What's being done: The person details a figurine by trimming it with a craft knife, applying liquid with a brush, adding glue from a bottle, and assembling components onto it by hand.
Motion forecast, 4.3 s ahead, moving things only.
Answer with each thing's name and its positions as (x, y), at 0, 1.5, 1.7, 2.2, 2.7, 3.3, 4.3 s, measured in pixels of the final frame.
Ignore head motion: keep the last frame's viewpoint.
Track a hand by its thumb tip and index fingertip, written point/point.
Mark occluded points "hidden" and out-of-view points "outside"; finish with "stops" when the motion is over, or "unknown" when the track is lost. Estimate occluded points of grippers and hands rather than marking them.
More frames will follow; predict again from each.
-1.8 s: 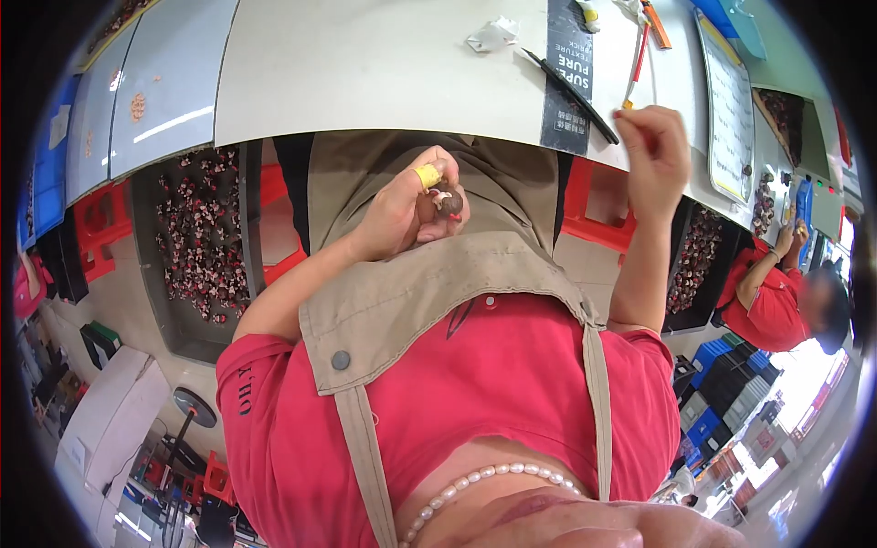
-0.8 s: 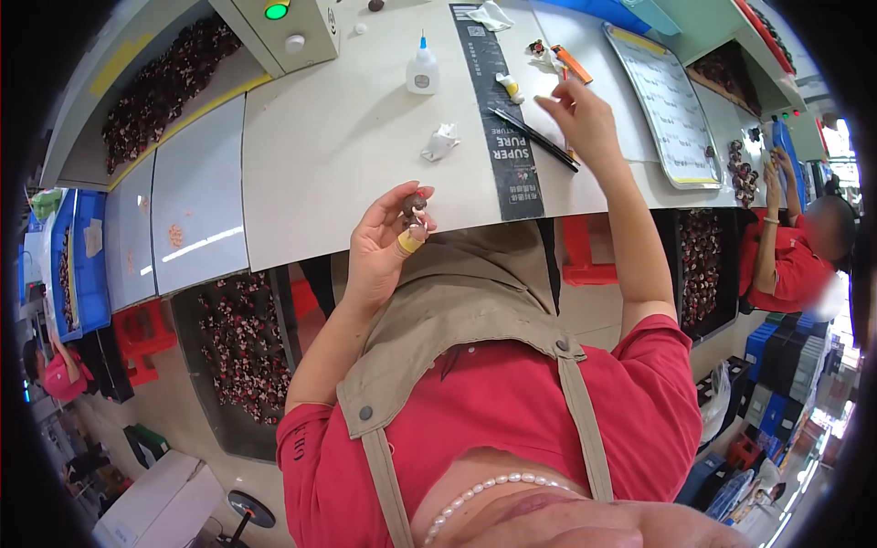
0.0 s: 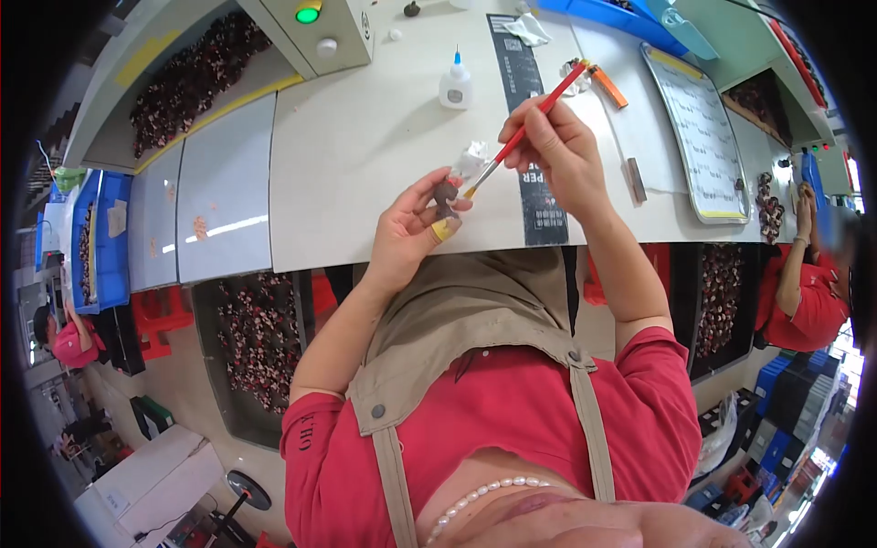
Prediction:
small girl figurine with red bow: (445, 201) (471, 187) (473, 186) (470, 188) (466, 183) (454, 177) (448, 181)
red-handled paintbrush: (528, 129) (545, 85) (547, 84) (512, 111) (516, 111) (552, 117) (530, 202)
left hand: (456, 221)/(446, 171) (486, 206)/(467, 158) (487, 204)/(468, 159) (484, 202)/(467, 156) (481, 199)/(465, 155) (471, 199)/(449, 152) (463, 202)/(446, 156)
right hand: (534, 111)/(513, 116) (547, 67)/(538, 77) (548, 70)/(541, 76) (510, 105)/(505, 107) (508, 111)/(507, 110) (532, 116)/(540, 109) (504, 200)/(517, 186)

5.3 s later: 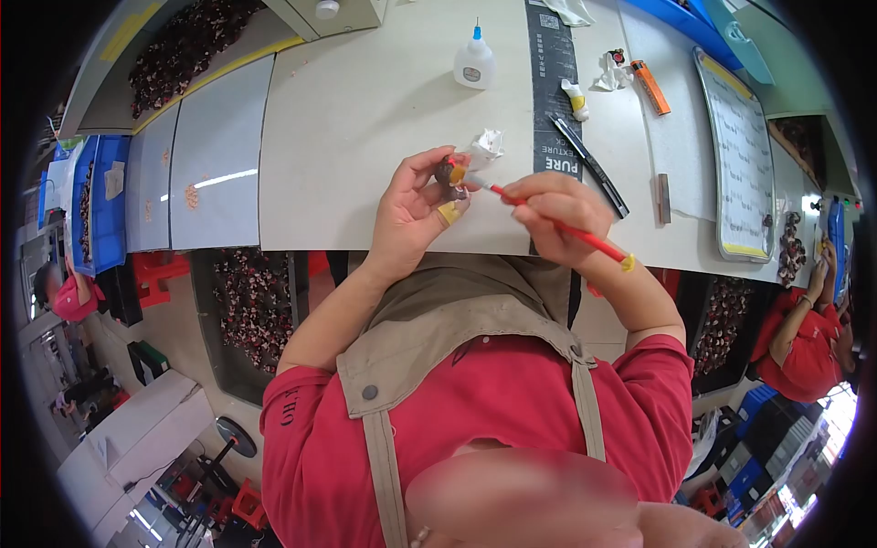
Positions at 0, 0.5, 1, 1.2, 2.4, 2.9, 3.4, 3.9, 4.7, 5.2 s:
small girl figurine with red bow: (451, 179) (451, 180) (447, 177) (445, 172) (432, 176) (438, 174) (434, 192) (430, 191) (419, 248) (433, 252)
red-handled paintbrush: (544, 215) (547, 213) (565, 189) (541, 185) (561, 118) (565, 130) (588, 189) (585, 186) (574, 155) (541, 132)
left hand: (463, 202)/(451, 151) (462, 204)/(451, 151) (450, 202)/(451, 147) (446, 199)/(448, 140) (406, 187)/(437, 141) (430, 196)/(439, 141) (439, 223)/(444, 163) (430, 209)/(441, 162) (414, 259)/(422, 218) (436, 274)/(424, 213)
right hand: (515, 210)/(534, 200) (514, 210)/(533, 200) (543, 180)/(556, 177) (526, 180)/(536, 173) (561, 105)/(563, 105) (557, 101)/(540, 99) (590, 165)/(581, 173) (583, 165)/(575, 166) (551, 137)/(565, 120) (494, 225)/(483, 204)

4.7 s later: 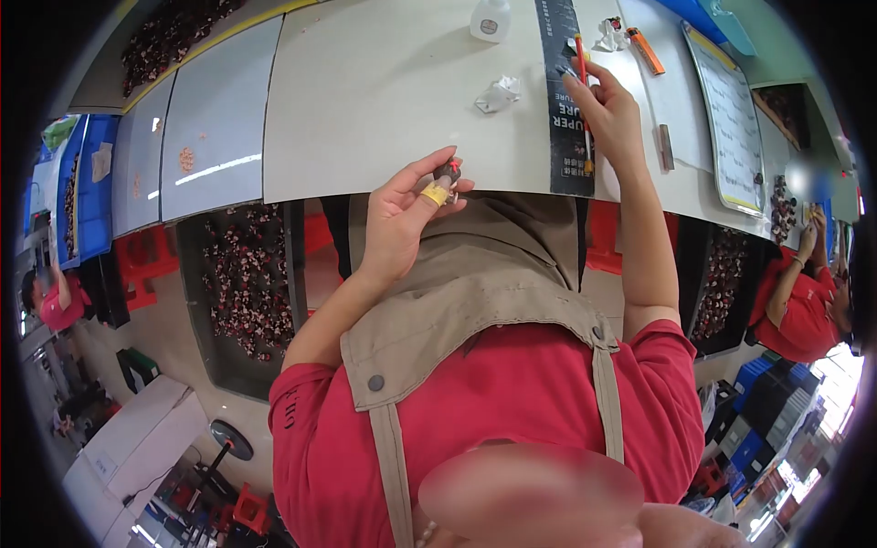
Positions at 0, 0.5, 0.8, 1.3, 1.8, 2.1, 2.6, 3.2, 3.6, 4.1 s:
small girl figurine with red bow: (447, 178) (465, 178) (475, 184) (467, 184) (460, 176) (464, 177) (465, 175) (466, 184) stops
red-handled paintbrush: (585, 101) (564, 79) stops
left hand: (444, 188)/(449, 150) (471, 197)/(453, 143) (478, 204)/(451, 143) (463, 192)/(450, 151) (443, 180)/(452, 160) (447, 182)/(456, 162) (457, 188)/(457, 147) (468, 204)/(463, 154) (472, 211)/(467, 160) (474, 210)/(467, 159)
right hand: (567, 81)/(575, 70) (527, 149)/(513, 132) (489, 174)/(487, 177) (492, 174)/(485, 173) (485, 185)/(483, 171) (485, 185)/(485, 171) (490, 186)/(484, 165) (485, 188)/(478, 163) stops

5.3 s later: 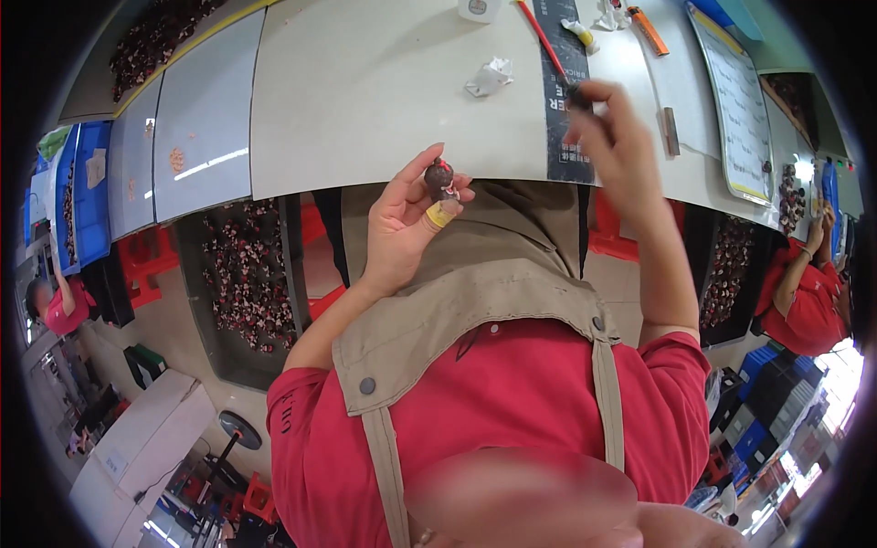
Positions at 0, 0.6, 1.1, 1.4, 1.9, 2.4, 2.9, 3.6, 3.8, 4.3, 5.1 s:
small girl figurine with red bow: (441, 182) (453, 207) (454, 209) (454, 209) (454, 210) (453, 211) hidden hidden hidden (452, 211) (469, 217)
black craft knife: (584, 105) (482, 217) (485, 221) (489, 225) (490, 226) (492, 228) (492, 228) (491, 228) (491, 229) (491, 229) (508, 192)
left hand: (457, 206)/(437, 146) (465, 235)/(453, 176) stops
right hand: (571, 127)/(567, 98) (502, 236)/(475, 189) (502, 241)/(473, 192) (494, 237)/(473, 192) (492, 238)/(474, 197) (495, 239)/(474, 197) (494, 235)/(472, 194) (499, 239)/(473, 196) (497, 240)/(473, 198) (501, 239)/(473, 197) (482, 205)/(482, 202)

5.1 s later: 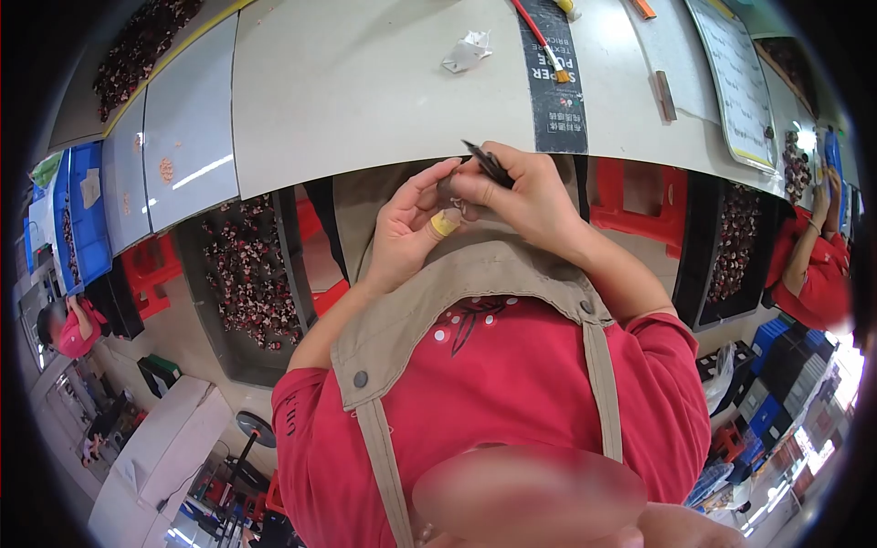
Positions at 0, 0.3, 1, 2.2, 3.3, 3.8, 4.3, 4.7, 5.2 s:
small girl figurine with red bow: (454, 196) (450, 180) (457, 145) (480, 75) (497, 47) (491, 45) (508, 32) outside outside
black craft knife: (493, 167) (600, 91) (616, 77) stops
left hand: (457, 214)/(451, 160) (444, 195)/(449, 146) (437, 155)/(445, 104) (390, 94)/(401, 75) unknown
right hand: (465, 182)/(467, 179) (562, 85)/(569, 85) (529, 93)/(514, 62) (496, 82)/(491, 54) (511, 58)/(513, 30) (508, 53)/(507, 26) (524, 37)/(521, 12) outside outside

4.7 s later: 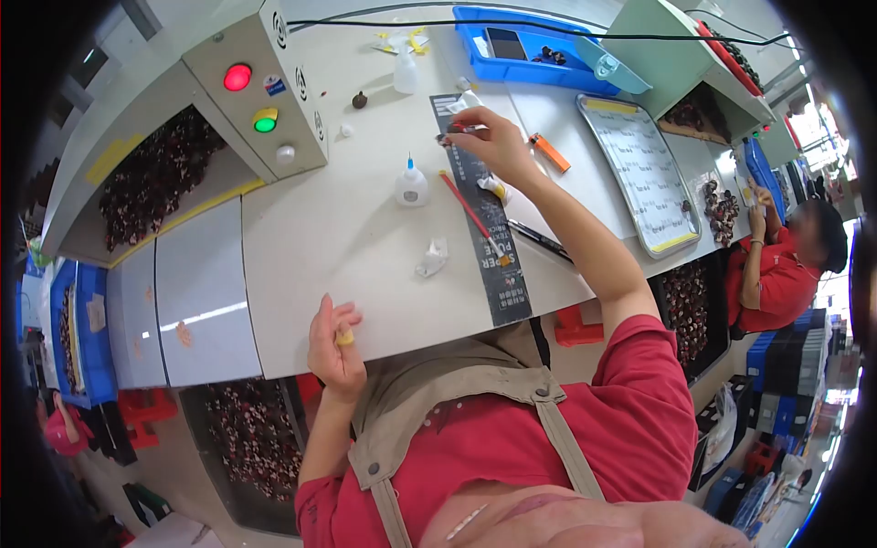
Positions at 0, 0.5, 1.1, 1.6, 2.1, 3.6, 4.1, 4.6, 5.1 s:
small girl figurine with red bow: (451, 134) (406, 117) (406, 117) (406, 117) (406, 117) (406, 117) hidden hidden hidden
left hand: (341, 331)/(324, 300) (349, 323)/(335, 298) (376, 375)/(351, 284) (250, 264)/(247, 248) (220, 154)/(219, 133) (374, 326)/(371, 302) (372, 313)/(381, 294) (369, 315)/(382, 295) (379, 319)/(386, 301)
right hand: (456, 138)/(457, 123) (413, 109)/(410, 89) (396, 347)/(379, 327) (380, 288)/(375, 306) (372, 299)/(372, 298) (401, 299)/(385, 303) (406, 284)/(404, 294) stops

